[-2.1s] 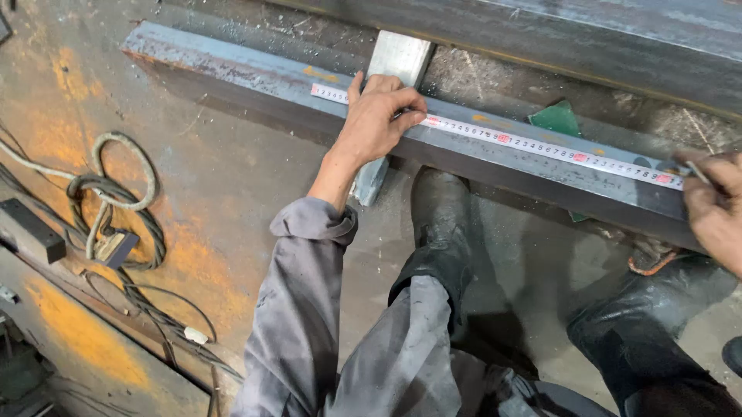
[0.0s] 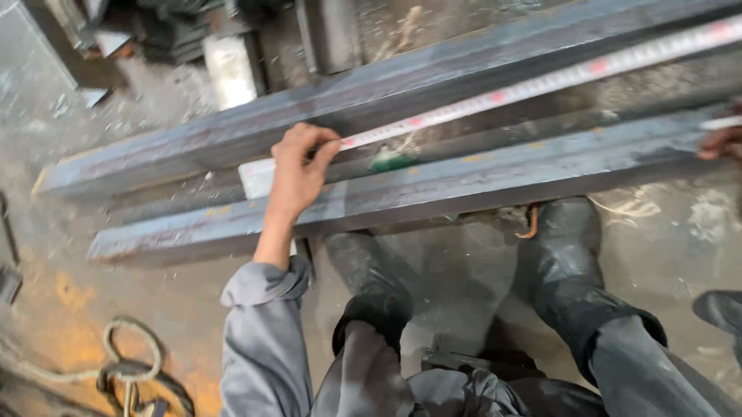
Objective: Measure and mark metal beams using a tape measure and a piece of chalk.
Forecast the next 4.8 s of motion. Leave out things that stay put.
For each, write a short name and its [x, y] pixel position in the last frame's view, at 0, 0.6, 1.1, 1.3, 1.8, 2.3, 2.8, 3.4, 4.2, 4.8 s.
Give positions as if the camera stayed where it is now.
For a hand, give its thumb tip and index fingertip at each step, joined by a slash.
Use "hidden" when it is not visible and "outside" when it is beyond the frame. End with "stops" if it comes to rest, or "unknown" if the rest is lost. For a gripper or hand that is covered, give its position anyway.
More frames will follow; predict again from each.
white measuring tape with red markings: [499, 97] [540, 45] [577, 42] [577, 41] [637, 25] outside outside [689, 2] [685, 5] [571, 129]
white chalk stick: hidden [671, 189] [737, 107] outside outside outside outside outside outside hidden
left hand: [338, 144]/[335, 142] [458, 63]/[453, 63] [473, 67]/[470, 65] [475, 68]/[473, 67] [483, 66]/[479, 63] [484, 63]/[480, 60] [485, 63]/[479, 60] [485, 63]/[478, 62] [483, 66]/[476, 66] [411, 198]/[397, 186]

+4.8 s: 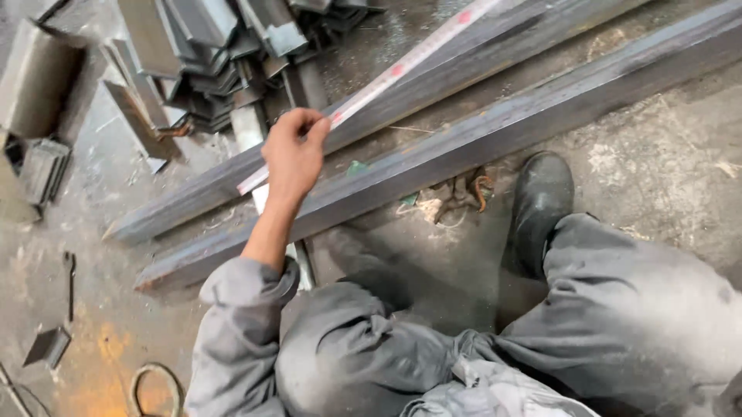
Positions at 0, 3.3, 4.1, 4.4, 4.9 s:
white measuring tape with red markings: [397, 71] [488, 116] [503, 101] [498, 104] [486, 112]
left hand: [324, 122]/[319, 122] [392, 156]/[390, 156] stops
right hand: [609, 215]/[597, 208] [645, 50]/[644, 50] [559, 70]/[562, 69] [553, 76]/[555, 77] [556, 85]/[559, 82]

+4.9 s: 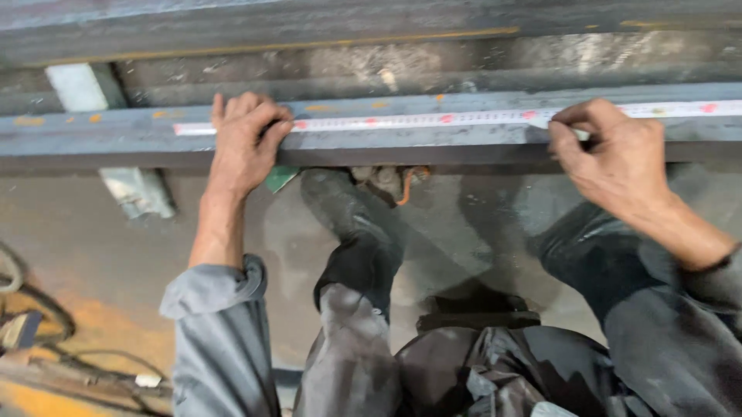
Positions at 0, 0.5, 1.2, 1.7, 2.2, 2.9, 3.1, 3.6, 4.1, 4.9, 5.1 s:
white measuring tape with red markings: [446, 119] [448, 117] [451, 118] [453, 118] [455, 119] [610, 108] [625, 109] [637, 114] [634, 115] outside outside
white chalk stick: [573, 132] [571, 131] [563, 129] [574, 131] [568, 138] outside outside outside [739, 128] outside outside
left hand: [288, 126]/[288, 120] [290, 125]/[290, 118] [292, 125]/[292, 116] [293, 126]/[293, 117] [292, 128]/[291, 118] [500, 119]/[498, 114] [514, 120]/[513, 114] [526, 120]/[526, 117] [524, 122]/[524, 116] [528, 119]/[528, 113] [529, 118]/[526, 112]
right hand: [555, 128]/[562, 120] [556, 124]/[562, 119] [555, 127]/[562, 120] [561, 126]/[564, 121] [570, 133]/[574, 127] outside outside outside/[728, 143] outside/[722, 149] outside outside

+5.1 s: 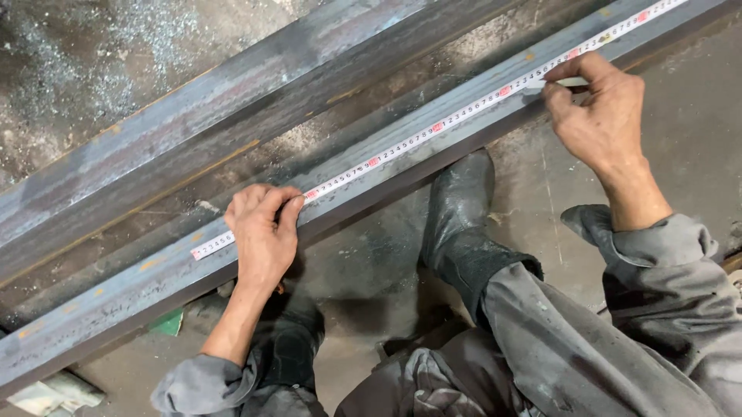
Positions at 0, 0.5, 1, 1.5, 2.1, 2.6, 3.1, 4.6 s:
white chalk stick: [561, 86] [542, 95] stops
right hand: [558, 87]/[556, 78] [533, 100]/[531, 91] stops

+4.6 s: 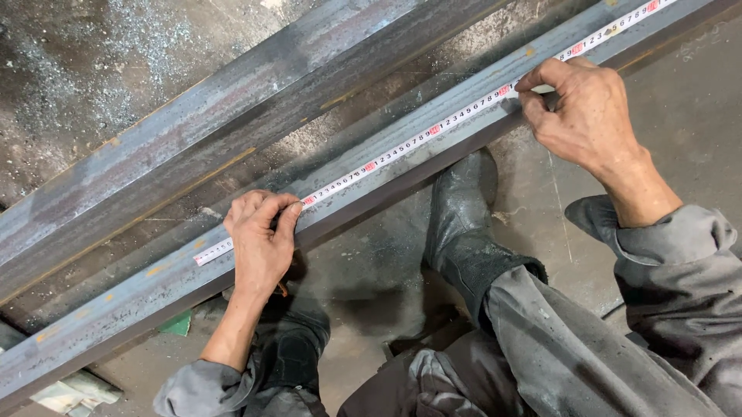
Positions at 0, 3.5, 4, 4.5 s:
white measuring tape with red markings: [435, 129] [342, 27] outside outside
white chalk stick: [538, 89] outside outside outside
left hand: [300, 208]/[295, 203] [247, 86]/[244, 80] stops
right hand: [530, 97]/[528, 91] outside outside outside

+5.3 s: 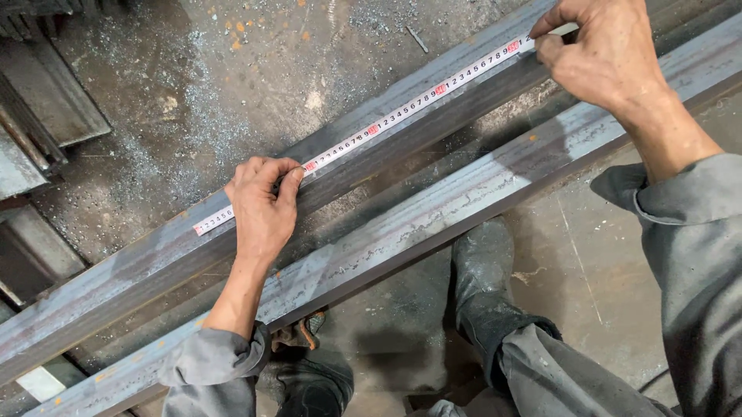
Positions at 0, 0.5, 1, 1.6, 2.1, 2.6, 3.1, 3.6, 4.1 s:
white measuring tape with red markings: [439, 89] [440, 90] [440, 91] [348, 154] [609, 315] [575, 169] [569, 153] [607, 142] [577, 123]
white chalk stick: [560, 30] [553, 33] [584, 30] [629, 186] [657, 170] [684, 154] [712, 138] [672, 135] [534, 187]
left hand: [300, 173]/[297, 169] [301, 173]/[298, 170] [301, 173]/[296, 170] [180, 334]/[169, 324] outside [405, 250]/[397, 241] [487, 193]/[484, 192] [526, 203]/[523, 202] [496, 190]/[490, 187]
right hand: [547, 43]/[539, 35] [539, 46]/[532, 35] [584, 37]/[574, 27] [626, 187]/[621, 174] unknown

